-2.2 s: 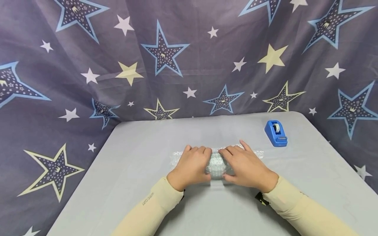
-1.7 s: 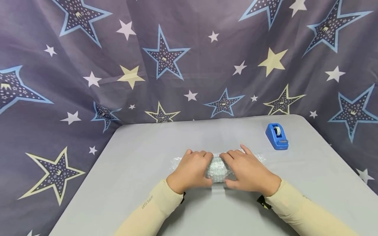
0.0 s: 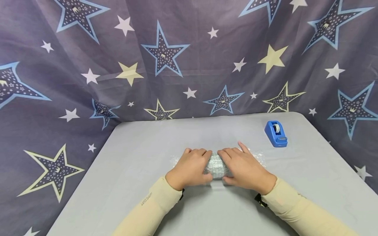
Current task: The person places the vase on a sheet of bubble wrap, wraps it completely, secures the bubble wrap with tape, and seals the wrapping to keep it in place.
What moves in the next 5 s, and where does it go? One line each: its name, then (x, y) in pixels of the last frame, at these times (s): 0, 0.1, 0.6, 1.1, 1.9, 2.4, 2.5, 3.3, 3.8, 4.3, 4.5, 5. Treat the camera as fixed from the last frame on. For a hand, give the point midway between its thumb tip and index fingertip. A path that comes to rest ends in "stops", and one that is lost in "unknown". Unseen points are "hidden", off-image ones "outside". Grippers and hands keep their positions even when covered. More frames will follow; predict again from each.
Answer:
left hand: (205, 162) (205, 162) (204, 164) (202, 166) (203, 164) (202, 167) (202, 168) (202, 170) (203, 170) (203, 170) (203, 169) (204, 166)

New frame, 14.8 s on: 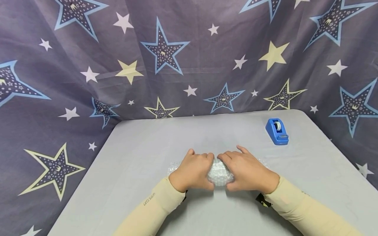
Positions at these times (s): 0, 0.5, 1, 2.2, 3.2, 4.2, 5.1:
vase rolled in bubble wrap: (219, 172) (219, 172) (219, 171) (218, 167) (218, 166) (217, 163) (218, 162)
left hand: (205, 173) (206, 171) (207, 170) (207, 165) (206, 163) stops
right hand: (218, 170) (217, 168) (217, 167) (217, 164) (217, 161) stops

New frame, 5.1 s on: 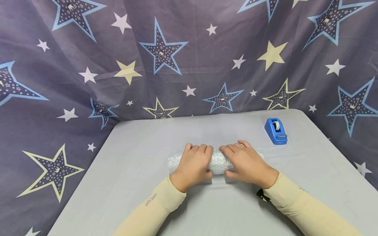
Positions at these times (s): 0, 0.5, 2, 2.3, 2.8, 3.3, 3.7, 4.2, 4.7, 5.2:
vase rolled in bubble wrap: (217, 162) (218, 165) (217, 158) (217, 156) stops
left hand: (204, 161) (206, 164) (206, 153) (207, 152) (208, 153) (208, 149) (210, 150) stops
right hand: (217, 159) (220, 163) (218, 158) (218, 155) (217, 151) (218, 149) (220, 149) (251, 129) (280, 128) (279, 129)

